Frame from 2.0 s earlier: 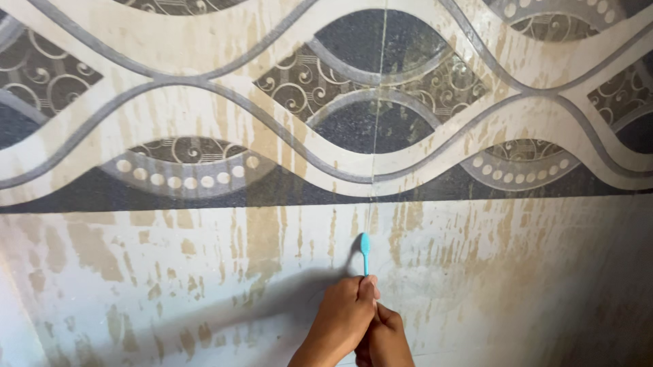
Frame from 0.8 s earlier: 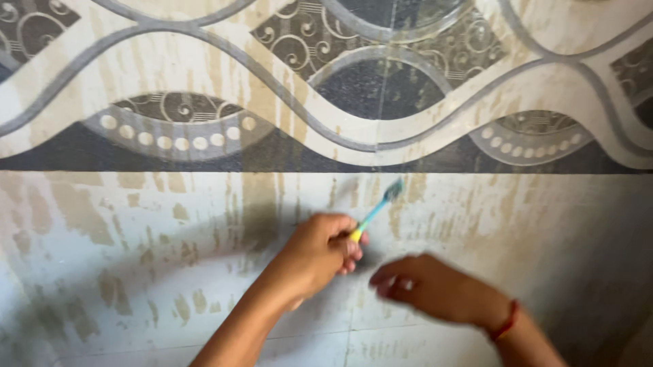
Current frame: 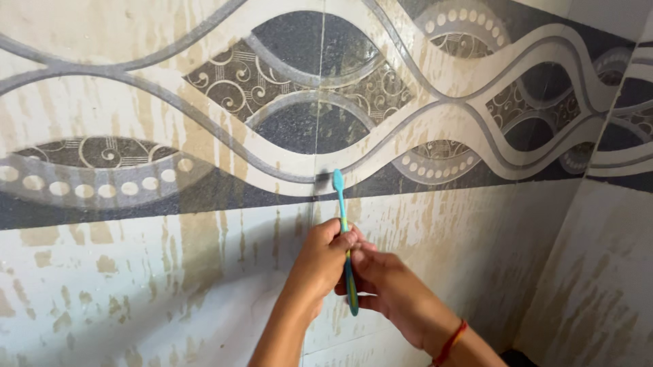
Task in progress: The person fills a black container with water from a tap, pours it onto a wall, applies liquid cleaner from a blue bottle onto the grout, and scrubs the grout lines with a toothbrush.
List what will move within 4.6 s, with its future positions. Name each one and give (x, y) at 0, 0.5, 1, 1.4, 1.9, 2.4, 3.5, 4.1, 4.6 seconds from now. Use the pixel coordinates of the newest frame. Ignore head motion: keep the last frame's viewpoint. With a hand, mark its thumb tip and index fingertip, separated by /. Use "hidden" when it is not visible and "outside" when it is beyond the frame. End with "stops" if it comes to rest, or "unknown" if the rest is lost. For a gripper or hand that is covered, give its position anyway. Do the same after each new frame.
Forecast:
turquoise and yellow toothbrush: (346, 239) (347, 259) (356, 277) (359, 278) (363, 289) (379, 271) (375, 255) (339, 266) (331, 260)
left hand: (353, 228)/(361, 243) (262, 255)/(268, 250) (267, 242)/(274, 250) (285, 257)/(285, 264) (292, 257)/(291, 262) (295, 259)/(295, 264) (303, 213)/(292, 231) (305, 211)/(296, 233) (303, 212)/(293, 237)
right hand: (355, 254)/(338, 269) (350, 259)/(355, 279) (370, 273)/(365, 277) (382, 274)/(365, 271) (373, 285)/(369, 288) (386, 276)/(382, 274) (370, 268)/(365, 274) (343, 280)/(340, 278) (339, 273)/(335, 268)

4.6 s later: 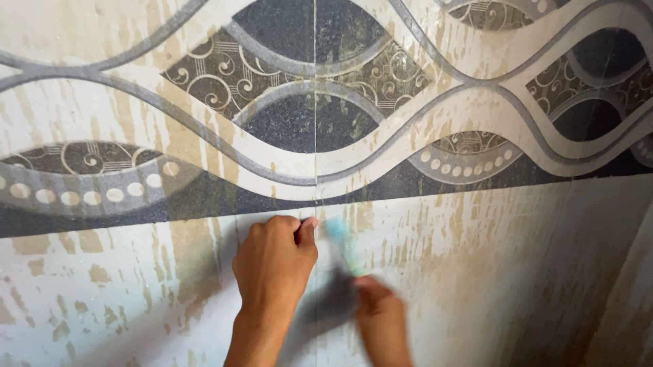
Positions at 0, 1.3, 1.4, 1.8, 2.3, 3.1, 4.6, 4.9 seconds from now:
turquoise and yellow toothbrush: (354, 272) (378, 306) (408, 296) (396, 297) (415, 285) (330, 280) (340, 292) (377, 287)
left hand: (313, 221)/(302, 249) (319, 237)/(302, 260) (320, 238)/(302, 263) (325, 238)/(310, 268) (340, 269)/(327, 277) (320, 287)/(331, 290) (328, 300)/(348, 301) (366, 293)/(381, 292)
right hand: (362, 287)/(358, 281) (379, 311)/(374, 312) (408, 303)/(398, 313) (399, 301)/(384, 318) (411, 283)/(396, 299) (475, 248)/(455, 258) (518, 205)/(501, 218) (527, 192)/(509, 209)

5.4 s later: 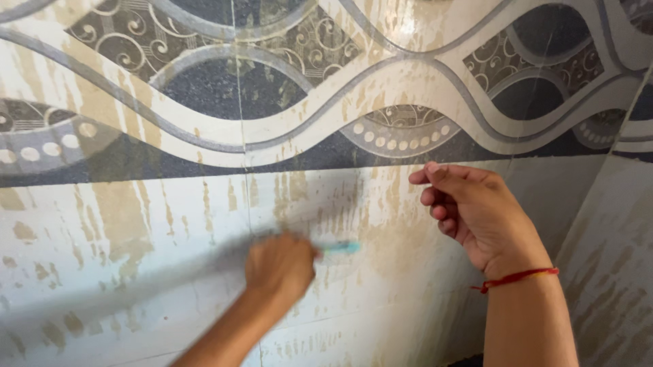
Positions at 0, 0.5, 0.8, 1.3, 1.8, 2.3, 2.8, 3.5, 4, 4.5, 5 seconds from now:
turquoise and yellow toothbrush: (312, 251) (329, 217) (324, 260) (349, 259) (317, 274) (338, 252) (313, 261) (338, 246) (306, 257) (322, 236) (313, 231)
left hand: (303, 258)/(318, 256) (318, 231)/(327, 232) (319, 270)/(322, 272) (339, 275)/(353, 280) (262, 218)/(267, 224) (257, 217)/(247, 218) (247, 200)/(239, 197) (237, 207)/(229, 207) (235, 202)/(231, 202) (230, 207)/(222, 209) (227, 208)/(218, 209)
right hand: (432, 165)/(417, 180) (442, 169)/(427, 185) (437, 184)/(425, 197) (338, 254)/(321, 273) (326, 267)/(307, 287) (349, 250)/(322, 266) (325, 265)/(305, 287) (358, 241)/(335, 255) (312, 254)/(296, 280) (322, 244)/(307, 272) (321, 234)/(315, 263)

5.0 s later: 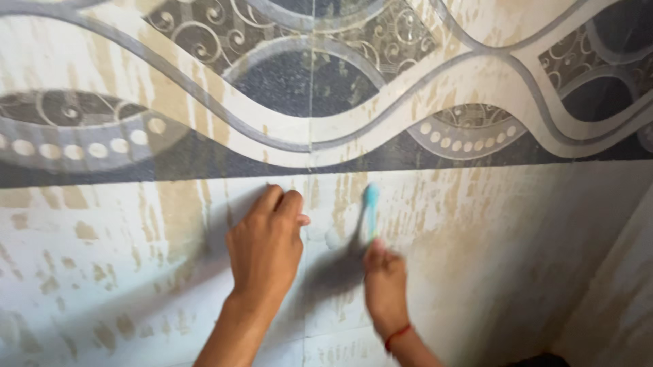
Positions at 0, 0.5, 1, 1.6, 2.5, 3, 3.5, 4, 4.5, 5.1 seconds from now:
turquoise and yellow toothbrush: (371, 238) (365, 280) (383, 308) (367, 311) (396, 315) (405, 308) (399, 305) (377, 331) (319, 358) (239, 358)
left hand: (301, 213)/(294, 214) (293, 223)/(291, 219) (287, 243)/(294, 243) (298, 264)/(303, 263) (296, 272)/(304, 273) (300, 275)/(307, 277) (297, 278)/(306, 279) (290, 315)/(296, 319) (331, 364)/outside (232, 365)/(240, 365)
right hand: (382, 241)/(373, 272) (371, 282)/(370, 282) (388, 308)/(386, 305) (375, 311)/(369, 312) (401, 315)/(399, 318) (408, 305)/(409, 310) (404, 303)/(401, 309) (387, 332)/(383, 332) outside outside

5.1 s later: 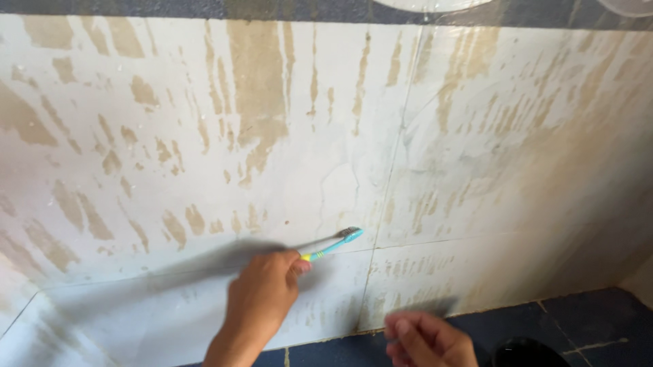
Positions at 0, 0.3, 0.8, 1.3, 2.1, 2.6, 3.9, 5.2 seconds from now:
turquoise and yellow toothbrush: (305, 259) (290, 265) (290, 255) (291, 255) (348, 259) (489, 268) (629, 221) (511, 200)
left hand: (299, 265)/(305, 265) (273, 270)/(287, 269) (278, 264)/(289, 260) (281, 270)/(293, 265) (335, 274)/(343, 264) (488, 272)/(495, 294) (501, 273)/(509, 285) (429, 102)/(385, 137)
right hand: (400, 321)/(396, 327) (385, 294)/(374, 296) (386, 273)/(375, 274) (409, 271)/(396, 269) (432, 280)/(414, 276) (485, 250)/(468, 255) (648, 246)/(647, 252) (534, 208)/(518, 194)

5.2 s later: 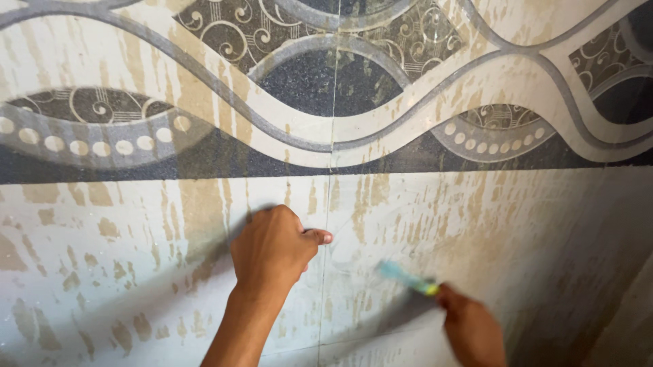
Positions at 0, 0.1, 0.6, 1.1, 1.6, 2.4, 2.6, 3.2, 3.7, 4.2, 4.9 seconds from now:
turquoise and yellow toothbrush: (432, 290) (436, 276) (399, 302) (419, 284) (420, 242) (392, 245) (371, 287) (303, 299) (354, 275) (323, 253) (335, 254)
left hand: (332, 232)/(299, 261) (333, 233)/(303, 260) (338, 230)/(310, 261) (344, 232)/(314, 263) (342, 228)/(315, 258) (276, 195)/(248, 227) (275, 194)/(252, 224) (280, 190)/(254, 232) (314, 291)/(301, 313) (334, 257)/(335, 269) (335, 253)/(333, 266)
right hand: (448, 297)/(437, 284) (450, 295)/(437, 281) (420, 307)/(408, 302) (439, 290)/(417, 278) (433, 258)/(422, 250) (401, 260)/(395, 256) (394, 294)/(373, 277) (339, 298)/(327, 298) (348, 281)/(335, 299) (318, 288)/(324, 293) (284, 290)/(284, 286)

